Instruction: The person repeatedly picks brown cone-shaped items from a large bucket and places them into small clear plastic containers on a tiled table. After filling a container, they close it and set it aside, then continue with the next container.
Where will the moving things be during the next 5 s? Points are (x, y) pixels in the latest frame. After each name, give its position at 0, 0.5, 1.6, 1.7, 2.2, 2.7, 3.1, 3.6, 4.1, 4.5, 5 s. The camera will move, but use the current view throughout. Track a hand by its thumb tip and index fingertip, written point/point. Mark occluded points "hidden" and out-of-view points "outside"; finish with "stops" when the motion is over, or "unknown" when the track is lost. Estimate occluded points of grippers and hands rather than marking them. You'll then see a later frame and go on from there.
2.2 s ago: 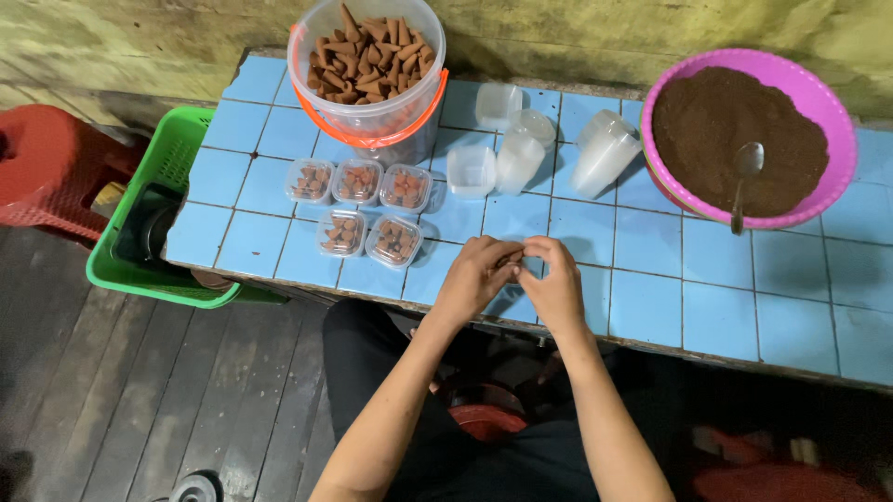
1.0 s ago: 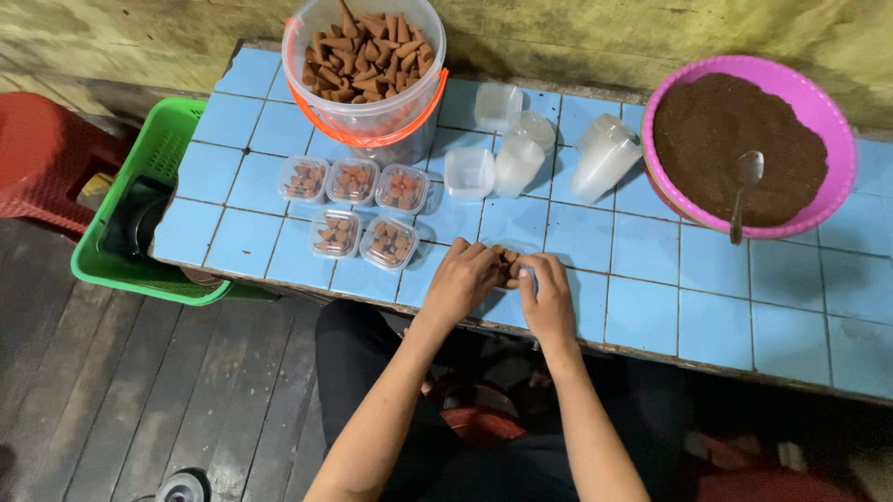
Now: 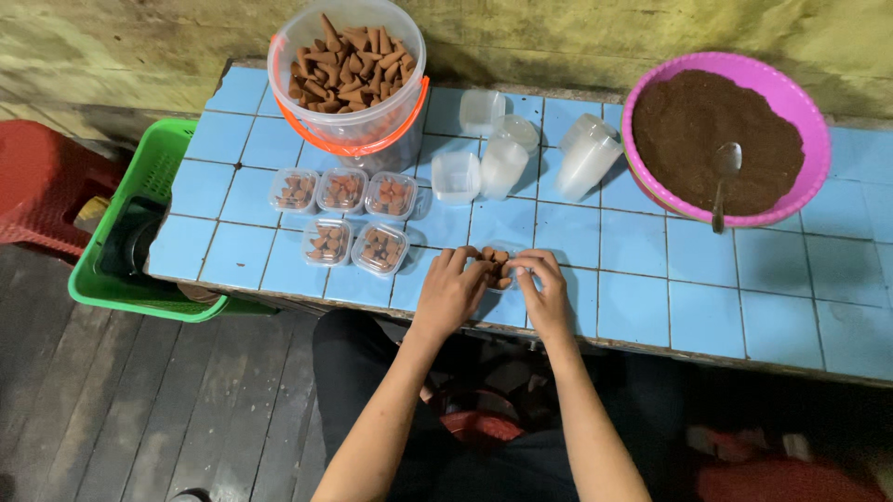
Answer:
left hand: (482, 275)/(484, 271) (485, 271)/(490, 254) (473, 273)/(477, 253) (474, 274)/(476, 254) (480, 284)/(487, 266) (432, 247)/(441, 245) (297, 79)/(305, 73) (331, 69)/(332, 69) (327, 65)/(322, 44) (319, 57)/(310, 52) (318, 51)/(309, 50)
right hand: (520, 263)/(508, 263) (516, 265)/(506, 264) (519, 261)/(507, 252) (519, 260)/(505, 251) (516, 264)/(505, 253) (543, 260)/(537, 247) (506, 148)/(497, 146) (400, 50)/(383, 44) (357, 68)/(353, 65) (364, 74)/(354, 59) (361, 66)/(348, 41)

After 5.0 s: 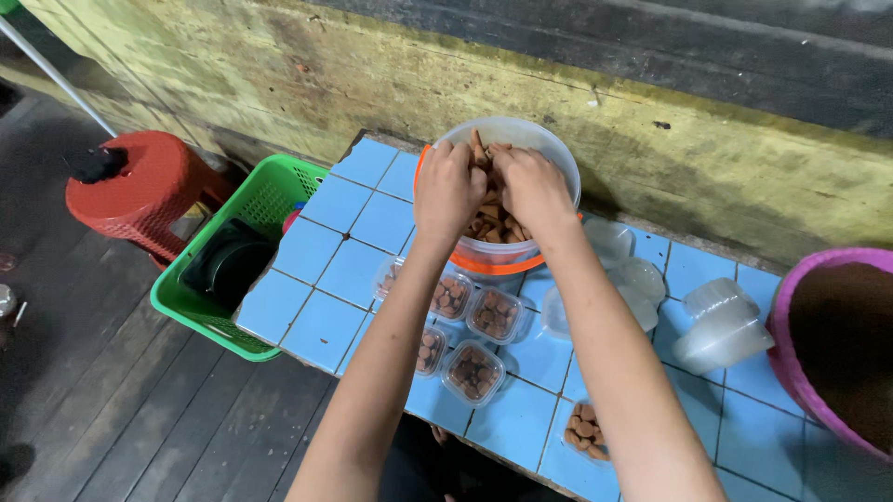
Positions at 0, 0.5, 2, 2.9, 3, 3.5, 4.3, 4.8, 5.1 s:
brown incense cone: hidden (510, 175) (622, 459) (611, 445) (610, 445) hidden hidden hidden hidden
brown incense cone: hidden (473, 159) (582, 430) hidden hidden hidden hidden hidden hidden
left hand: (473, 171)/(465, 169) (478, 158)/(474, 154) (582, 428)/(581, 418) (583, 448)/(583, 453) (584, 456)/(581, 458) (578, 461)/(581, 452) (566, 460)/(561, 420) outside/(586, 452) outside/(588, 447)
right hand: (506, 188)/(499, 161) (521, 188)/(512, 168) (632, 478)/(630, 457) (622, 461)/(616, 445) (620, 461)/(613, 444) (616, 461)/(611, 447) (615, 457)/(607, 449) (627, 473)/(610, 456) (628, 478)/(614, 453)

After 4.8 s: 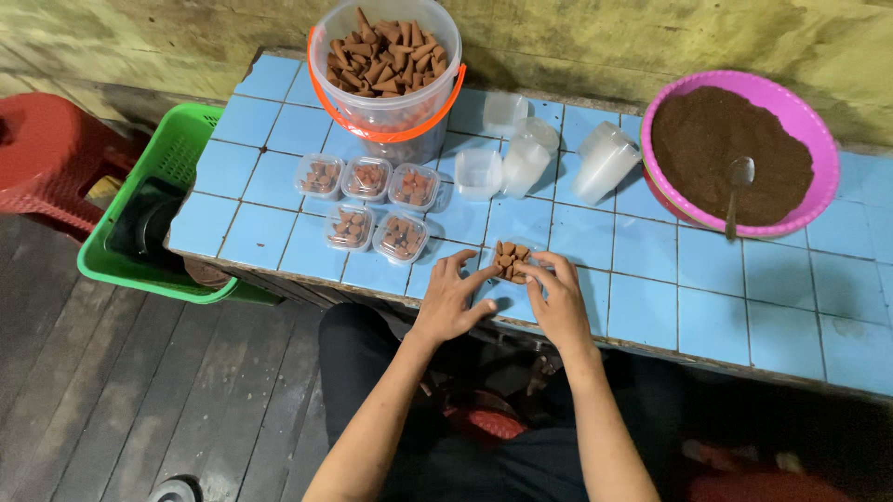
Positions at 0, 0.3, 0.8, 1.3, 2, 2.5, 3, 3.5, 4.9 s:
brown incense cone: hidden hidden hidden hidden hidden (378, 52) (397, 98) (420, 155) (521, 258)
left hand: (498, 307)/(499, 268) (499, 309)/(497, 261) (467, 264)/(463, 274) (423, 140)/(426, 153) (358, 69)/(362, 36) (375, 61)/(366, 52) (377, 71)/(369, 60) (440, 170)/(432, 149) (519, 278)/(523, 269)
right hand: (532, 275)/(518, 268) (533, 279)/(521, 264) (552, 276)/(555, 256) (559, 253)/(554, 243) (555, 248)/(551, 243) (550, 249)/(546, 245) (551, 250)/(546, 247) (547, 255)/(543, 248) (541, 255)/(540, 244)

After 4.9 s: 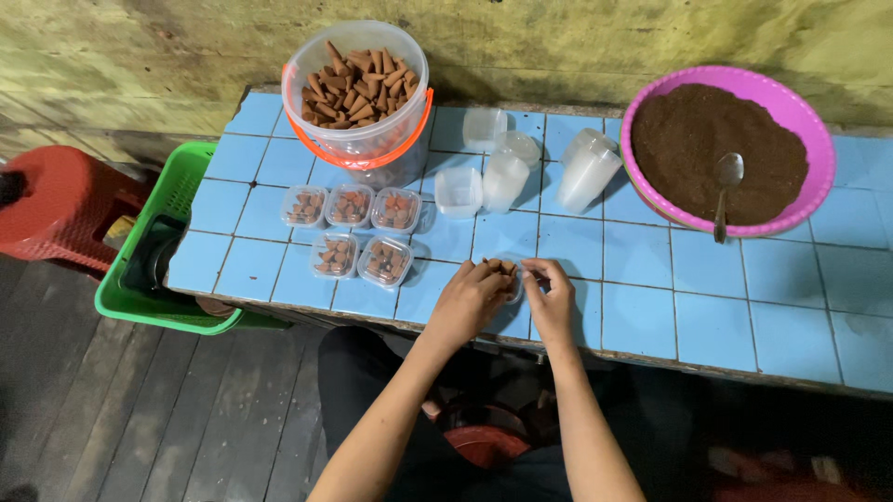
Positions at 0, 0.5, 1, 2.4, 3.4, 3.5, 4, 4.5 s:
clear square plastic lid: (484, 128) (484, 128) (484, 128) (484, 128) (487, 128) (486, 129) (485, 118) (511, 69)
left hand: (503, 297)/(506, 288) (507, 293)/(505, 290) (505, 294)/(507, 292) (457, 273)/(468, 272) (471, 140)/(463, 136) (473, 142)/(464, 139) (479, 130)/(465, 116) (497, 94)/(484, 72)
right hand: (525, 272)/(523, 262) (524, 272)/(521, 262) (523, 272)/(522, 261) (533, 272)/(526, 261) (507, 112)/(509, 134) (503, 112)/(506, 134) (493, 104)/(504, 122) (528, 91)/(540, 66)

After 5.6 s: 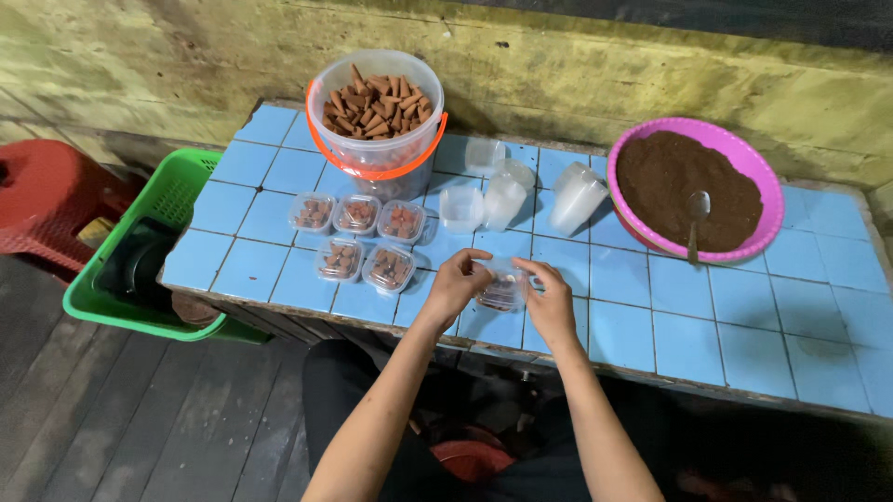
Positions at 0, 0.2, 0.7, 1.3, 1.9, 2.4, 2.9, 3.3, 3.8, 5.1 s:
left hand: (490, 276)/(490, 258) (482, 273)/(481, 254) (486, 275)/(478, 260) (481, 283)/(474, 263) (483, 285)/(477, 263) (486, 289)/(478, 269) (497, 310)/(485, 262) (499, 313)/(485, 262) (484, 307)/(487, 260) (468, 294)/(488, 264)
right hand: (521, 276)/(514, 256) (528, 289)/(526, 258) (498, 302)/(520, 263) (510, 300)/(518, 267) (507, 305)/(520, 271) (509, 307)/(517, 272) (510, 307)/(518, 271) (504, 309)/(516, 269) (516, 309)/(518, 272) (525, 301)/(521, 270)

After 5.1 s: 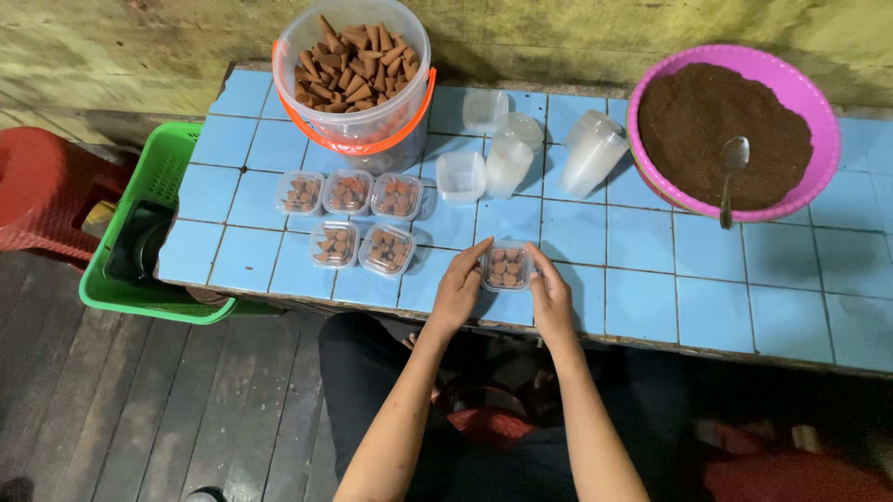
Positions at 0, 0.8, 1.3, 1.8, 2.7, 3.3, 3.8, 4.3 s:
left hand: (473, 274)/(492, 239) (475, 268)/(492, 238) (476, 268)/(492, 239) (475, 266)/(492, 238) (513, 278)/(505, 237) (516, 294)/(495, 233) (499, 269)/(496, 230) (481, 263)/(492, 235)
right hand: (535, 276)/(529, 243) (536, 275)/(528, 242) (534, 277)/(526, 242) (533, 275)/(524, 240) (522, 263)/(517, 236) (509, 272)/(526, 230) (518, 275)/(527, 234) (534, 262)/(526, 235)

